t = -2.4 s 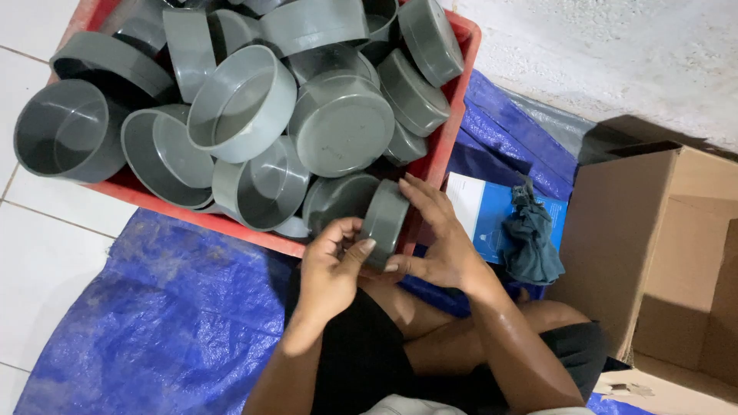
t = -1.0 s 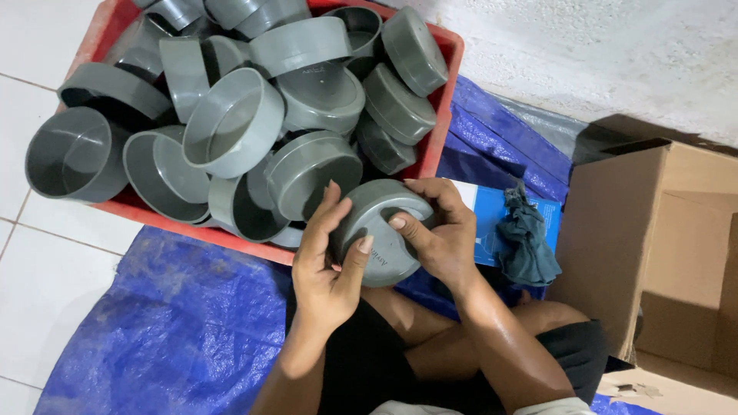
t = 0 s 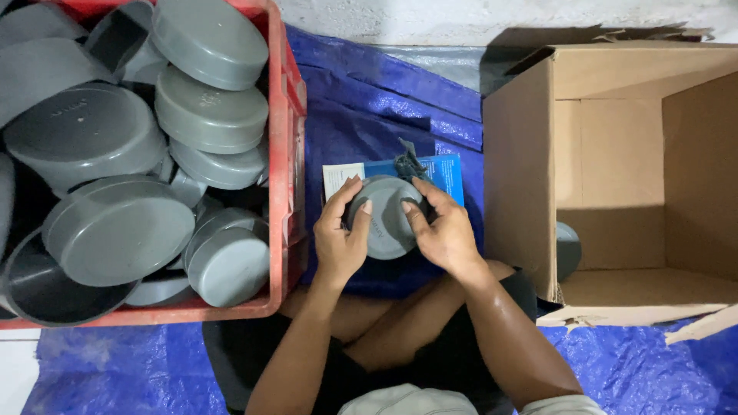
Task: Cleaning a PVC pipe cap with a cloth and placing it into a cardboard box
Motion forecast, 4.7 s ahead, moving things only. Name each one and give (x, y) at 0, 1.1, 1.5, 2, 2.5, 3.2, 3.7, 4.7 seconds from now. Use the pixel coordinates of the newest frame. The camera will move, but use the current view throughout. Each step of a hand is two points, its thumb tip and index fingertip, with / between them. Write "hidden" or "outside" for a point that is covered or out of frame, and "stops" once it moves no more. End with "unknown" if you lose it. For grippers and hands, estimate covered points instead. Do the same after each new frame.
dark teal cloth: (412, 168) (384, 206) (401, 205) (406, 207) (403, 226) (400, 230) (407, 222) (422, 229)
left hand: (366, 202)/(359, 181) (380, 238)/(347, 170) (393, 247)/(348, 171) (385, 244)/(349, 175) (398, 252)/(366, 185) (398, 256)/(369, 182) (393, 249)/(371, 179) (398, 255)/(366, 177)
right hand: (406, 205)/(412, 180) (362, 233)/(365, 196) (361, 213)/(360, 184) (357, 214)/(375, 183) (396, 247)/(381, 230) (415, 242)/(400, 240) (386, 234)/(379, 231) (437, 223)/(420, 204)

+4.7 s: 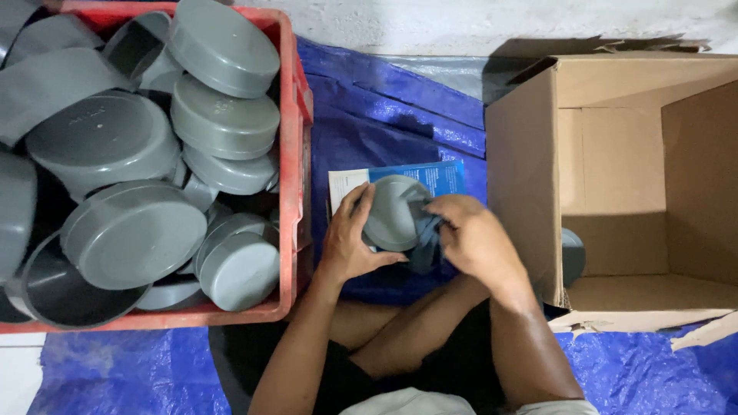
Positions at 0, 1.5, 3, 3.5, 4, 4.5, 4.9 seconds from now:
dark teal cloth: (428, 233) (420, 217) (428, 190) (423, 198) (408, 217) (407, 224) (402, 224)
left hand: (405, 259)/(373, 182) (404, 248)/(367, 184) (405, 245)/(389, 206) (403, 243)/(386, 211) (398, 239)/(383, 195) (398, 242)/(384, 212) (401, 246)/(390, 204)
right hand: (443, 227)/(426, 209) (404, 233)/(423, 210) (424, 199)/(422, 186) (420, 219)/(417, 211) (397, 230)/(391, 217) (391, 239)/(388, 226) (390, 239)/(387, 222)

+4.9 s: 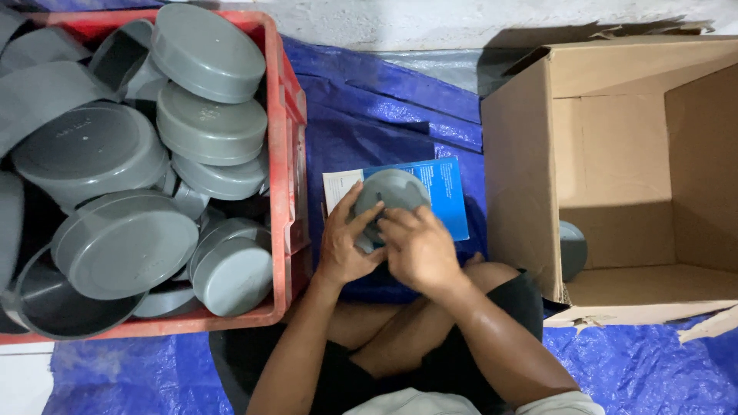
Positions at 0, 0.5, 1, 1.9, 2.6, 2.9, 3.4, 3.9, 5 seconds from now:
gray PVC pipe cap: (392, 207) (392, 207) (397, 203) (400, 192) (395, 200) (402, 213) (400, 218) (392, 191) (384, 202)
dark teal cloth: (395, 224) (414, 181) (397, 222) (401, 215) (405, 202) (433, 199) (429, 209) (402, 209) (410, 217)
left hand: (395, 246)/(382, 204) (394, 243)/(379, 207) (389, 238)/(370, 214) (391, 227)/(378, 194) (400, 236)/(395, 195) (401, 250)/(395, 211) (402, 259)/(395, 212) (389, 243)/(389, 196) (396, 247)/(392, 206)
right hand: (384, 239)/(380, 222) (405, 198)/(409, 171) (382, 243)/(371, 233) (394, 233)/(392, 211) (397, 228)/(392, 207) (434, 189)/(422, 175) (430, 194)/(416, 181) (402, 212)/(394, 197) (408, 213)/(411, 192)

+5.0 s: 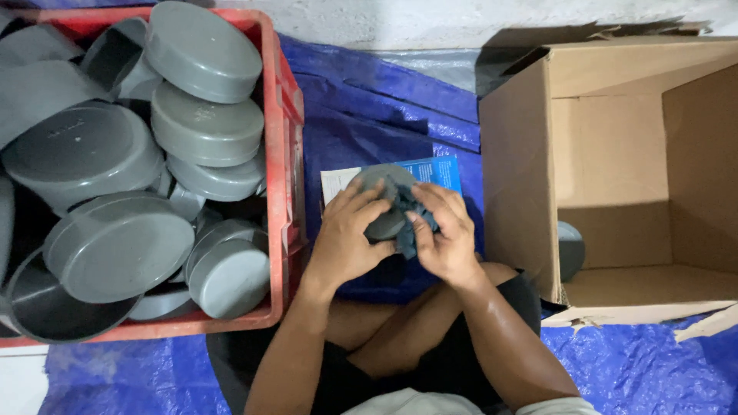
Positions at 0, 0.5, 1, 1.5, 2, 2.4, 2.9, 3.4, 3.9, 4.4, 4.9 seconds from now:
gray PVC pipe cap: (384, 202) (384, 215) (393, 215) (399, 216) (392, 216) (392, 210) (404, 212) (401, 216) (401, 217) (394, 216) (392, 204)
dark teal cloth: (411, 217) (412, 204) (425, 195) (432, 197) (412, 208) (417, 196) (434, 194) (436, 194) (429, 222) (427, 216) (441, 192)
left hand: (396, 247)/(392, 206) (374, 216)/(375, 192) (384, 224)/(390, 203) (384, 231)/(384, 205) (396, 240)/(390, 206) (397, 253)/(388, 201) (404, 255)/(394, 202) (399, 255)/(403, 210) (398, 252)/(387, 199) (390, 242)/(382, 197) (365, 216)/(356, 183)
right hand: (409, 213)/(412, 192) (392, 232)/(404, 189) (430, 191)/(421, 178) (443, 185)/(431, 179) (404, 218)/(415, 189) (407, 210)/(414, 188) (432, 197)/(433, 178) (439, 195)/(436, 178) (439, 181)/(431, 173) (432, 188)/(429, 178) (424, 189)/(441, 172)

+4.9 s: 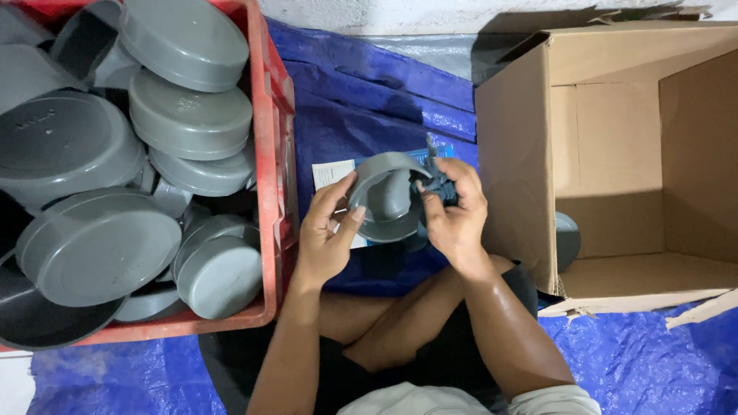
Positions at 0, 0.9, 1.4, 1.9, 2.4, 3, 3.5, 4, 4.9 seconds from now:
dark teal cloth: (437, 184) (408, 188) (402, 209) (425, 201) (414, 190) (416, 210) (417, 205) (418, 215) (420, 218)
left hand: (359, 210)/(349, 176) (378, 212)/(360, 176) (397, 243)/(362, 173) (397, 242)/(359, 171) (393, 237)/(362, 169) (387, 242)/(365, 173) (386, 249)/(368, 174) (392, 245)/(368, 176) (390, 237)/(354, 179)
right hand: (420, 182)/(437, 164) (403, 207)/(405, 181) (403, 242)/(397, 242) (372, 223)/(360, 215) (385, 214)/(373, 185) (383, 226)/(368, 209) (383, 230)/(369, 205) (395, 234)/(387, 225) (388, 245)/(382, 236)

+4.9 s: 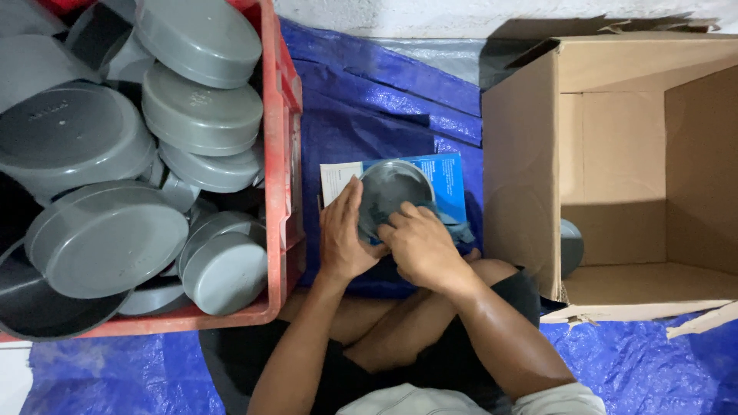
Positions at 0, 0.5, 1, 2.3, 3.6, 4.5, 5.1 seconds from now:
dark teal cloth: (424, 221) (424, 221) (426, 221) (438, 217) (436, 212) (437, 202) (429, 205)
left hand: (394, 239)/(360, 180) (380, 236)/(371, 186) (380, 234)/(365, 181) (389, 243)/(362, 179) (384, 251)/(372, 180) (391, 249)/(357, 177) (395, 250)/(381, 187)
right hand: (392, 247)/(386, 238) (387, 239)/(375, 228) (382, 243)/(367, 227) (407, 240)/(389, 236) (382, 258)/(369, 214) (448, 203)/(448, 190) (397, 213)/(396, 211)

